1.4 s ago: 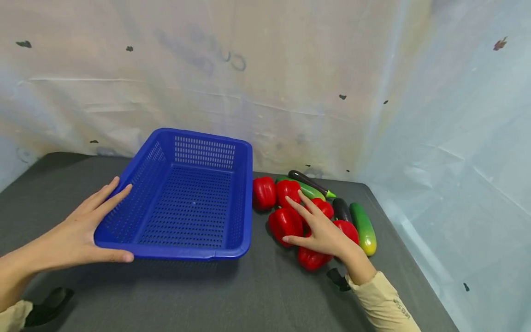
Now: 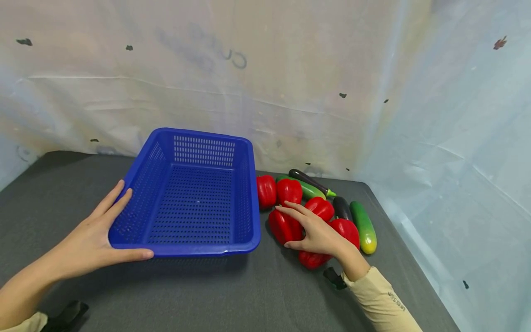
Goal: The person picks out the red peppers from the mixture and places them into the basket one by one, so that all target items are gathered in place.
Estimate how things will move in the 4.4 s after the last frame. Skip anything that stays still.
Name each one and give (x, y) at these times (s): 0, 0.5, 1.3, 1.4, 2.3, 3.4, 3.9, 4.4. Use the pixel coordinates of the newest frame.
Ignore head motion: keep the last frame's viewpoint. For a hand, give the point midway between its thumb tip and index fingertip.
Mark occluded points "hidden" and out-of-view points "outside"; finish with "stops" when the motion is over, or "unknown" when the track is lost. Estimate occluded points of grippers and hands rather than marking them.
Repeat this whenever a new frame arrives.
red bell pepper: (285, 226) (285, 218) (289, 196) (288, 192) (282, 182) (260, 167) (250, 158) (238, 151)
right hand: (278, 227) (279, 220) (283, 195) (284, 192) (276, 182) (252, 165) (241, 156) (229, 147)

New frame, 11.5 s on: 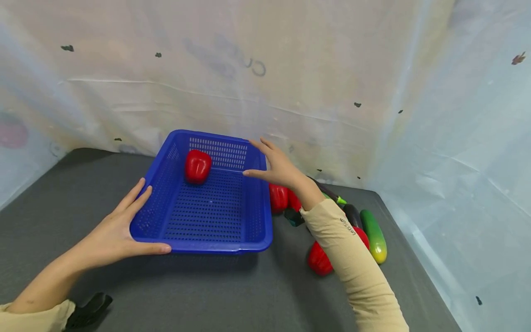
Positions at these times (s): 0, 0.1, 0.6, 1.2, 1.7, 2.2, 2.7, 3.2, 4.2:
red bell pepper: (278, 197) (278, 197) (278, 197) (278, 197) (278, 197) (278, 194) (278, 194) (279, 193) (282, 178)
right hand: (243, 157) (247, 158) (256, 164) (268, 173) (269, 185) (268, 193) (267, 195) (268, 195) (276, 178)

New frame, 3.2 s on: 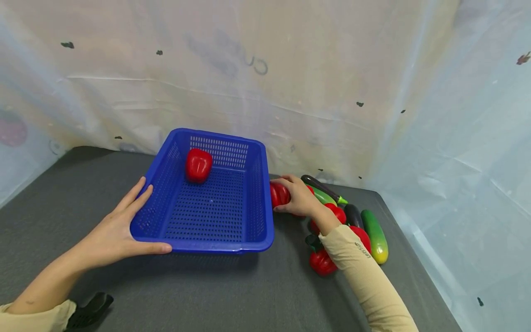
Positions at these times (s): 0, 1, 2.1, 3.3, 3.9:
red bell pepper: (280, 193) (284, 177) (281, 155) (257, 143) (242, 145)
right hand: (269, 195) (277, 177) (275, 156) (250, 141) (235, 141)

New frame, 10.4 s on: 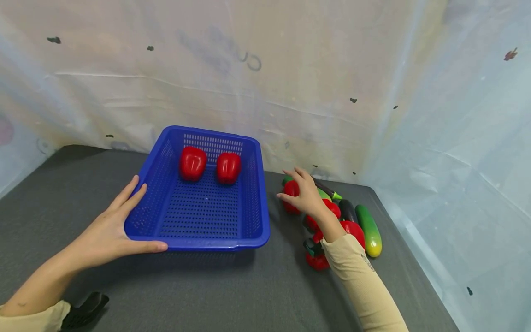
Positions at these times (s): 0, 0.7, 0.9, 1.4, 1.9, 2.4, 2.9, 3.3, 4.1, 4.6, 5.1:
red bell pepper: (294, 196) (293, 195) (293, 194) (292, 194) (290, 193) (288, 188) (290, 179) (289, 172) (280, 163) (267, 159) (252, 157)
right hand: (277, 183) (284, 188) (285, 189) (285, 192) (282, 192) (279, 188) (280, 179) (281, 173) (274, 164) (261, 160) (244, 158)

